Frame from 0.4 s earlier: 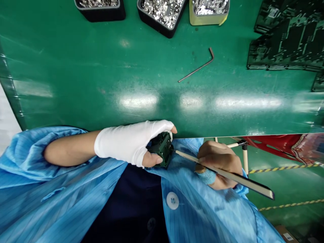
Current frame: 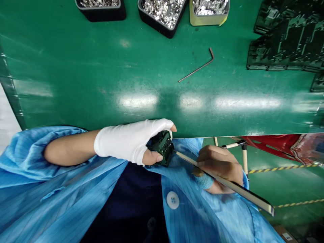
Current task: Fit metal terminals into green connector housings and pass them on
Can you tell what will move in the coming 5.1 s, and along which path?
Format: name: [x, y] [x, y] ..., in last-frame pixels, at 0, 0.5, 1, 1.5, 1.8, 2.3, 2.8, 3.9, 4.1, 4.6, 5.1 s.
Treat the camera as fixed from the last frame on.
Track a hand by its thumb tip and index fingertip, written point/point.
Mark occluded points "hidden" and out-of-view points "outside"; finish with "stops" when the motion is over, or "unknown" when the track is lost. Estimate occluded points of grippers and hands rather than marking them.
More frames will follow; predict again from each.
cream utility knife: [223, 181] [223, 179] [215, 184] [211, 187] [208, 189] [205, 187] [207, 188] [208, 185] [209, 186] [210, 188] [210, 189]
right hand: [198, 174]/[194, 173] [198, 171]/[196, 171] [199, 182]/[195, 177] [199, 175]/[197, 184] [200, 170]/[199, 184] [197, 172]/[192, 183] [199, 174]/[195, 185] [199, 179]/[195, 180] [198, 180]/[196, 180] [203, 185]/[195, 182] [201, 187]/[193, 181]

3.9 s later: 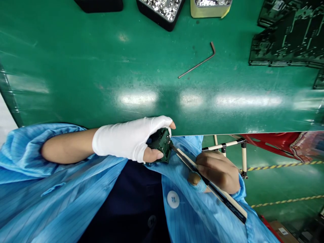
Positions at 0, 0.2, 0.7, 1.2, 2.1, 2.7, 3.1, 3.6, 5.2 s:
cream utility knife: [209, 183] [209, 183] [210, 186] [210, 186] [205, 195] [208, 196] [207, 196] [211, 190] [214, 188]
left hand: [165, 157]/[173, 131] [166, 156]/[173, 131] [166, 157]/[174, 131] [167, 156]/[174, 131] [161, 161]/[174, 139] [162, 161]/[174, 139] [166, 161]/[174, 137] stops
right hand: [199, 177]/[195, 178] [198, 178]/[196, 178] [203, 182]/[195, 180] [201, 184]/[193, 178] [191, 184]/[193, 192] [195, 197]/[191, 188] [197, 192]/[190, 185] [198, 193]/[193, 181] [189, 185]/[192, 178]

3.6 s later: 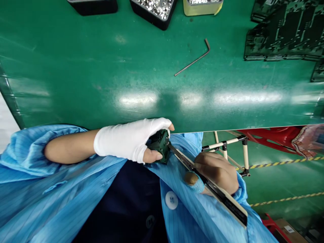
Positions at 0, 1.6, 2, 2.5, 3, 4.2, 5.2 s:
cream utility knife: [208, 183] [212, 181] [208, 185] [207, 190] [208, 189] [213, 184] [211, 178]
right hand: [195, 186]/[191, 175] [188, 179]/[190, 173] [196, 180]/[191, 178] [199, 185]/[190, 179] [198, 188]/[191, 181] [197, 179]/[198, 177] [194, 172]/[199, 173]

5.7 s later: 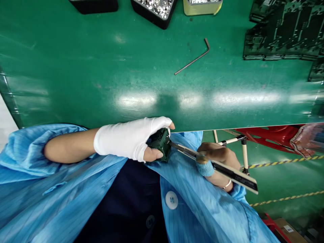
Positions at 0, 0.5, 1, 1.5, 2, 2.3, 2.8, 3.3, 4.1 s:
cream utility knife: [214, 165] [217, 162] [214, 162] [210, 181] [209, 180] [207, 187] [209, 182] [211, 178] [213, 179]
right hand: [196, 158]/[204, 160] [203, 159]/[206, 161] [198, 160]/[203, 159] [194, 180]/[193, 175] [196, 186]/[193, 174] [200, 180]/[191, 178] [201, 189]/[187, 172] [203, 186]/[183, 165] [198, 182]/[186, 168]

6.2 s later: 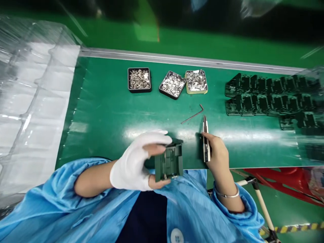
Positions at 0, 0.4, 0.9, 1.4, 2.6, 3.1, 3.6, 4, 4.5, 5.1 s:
green connector housing: [167, 161] [172, 152] [170, 152] [171, 157] [175, 167] [174, 168] [174, 163] [174, 161] [173, 162] [173, 167]
left hand: [168, 188]/[163, 153] [175, 172]/[173, 136] [172, 173]/[172, 135] [174, 178]/[175, 138] [176, 185]/[182, 152] [176, 185]/[182, 155] [177, 181]/[180, 147] [174, 173]/[179, 146] [174, 181]/[178, 145] [174, 186]/[181, 152]
right hand: [207, 144]/[201, 133] [207, 145]/[199, 133] [208, 146]/[197, 134] [201, 151]/[198, 146] [198, 161]/[194, 166] [194, 159]/[194, 160] [207, 153]/[207, 155] [219, 154]/[213, 154] [249, 178]/[244, 167] [225, 196]/[206, 185]

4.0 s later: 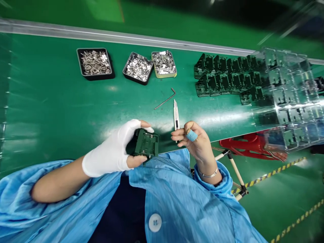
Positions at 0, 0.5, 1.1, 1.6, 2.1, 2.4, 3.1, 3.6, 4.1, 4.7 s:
green connector housing: [145, 144] [141, 144] [141, 149] [138, 147] [140, 146] [142, 145] [145, 144] [148, 143] [148, 145] [149, 145]
cream utility knife: [176, 122] [176, 122] [176, 122] [176, 122] [176, 122] [175, 120] [184, 122] [210, 136] [196, 137] [195, 136]
left hand: [147, 155]/[149, 129] [145, 162]/[145, 126] [147, 166]/[147, 133] [143, 167]/[140, 132] [143, 164]/[140, 131] [149, 161]/[144, 131] [152, 157]/[151, 132] [152, 153]/[150, 130] [152, 152]/[154, 133] [152, 152]/[156, 134]
right hand: [186, 129]/[184, 131] [216, 147]/[212, 138] [185, 159]/[173, 157] [155, 162]/[156, 131] [151, 162]/[154, 131] [168, 134]/[168, 118] [182, 129]/[178, 112] [194, 140]/[191, 133] [175, 141]/[177, 135] [173, 138]/[175, 134]

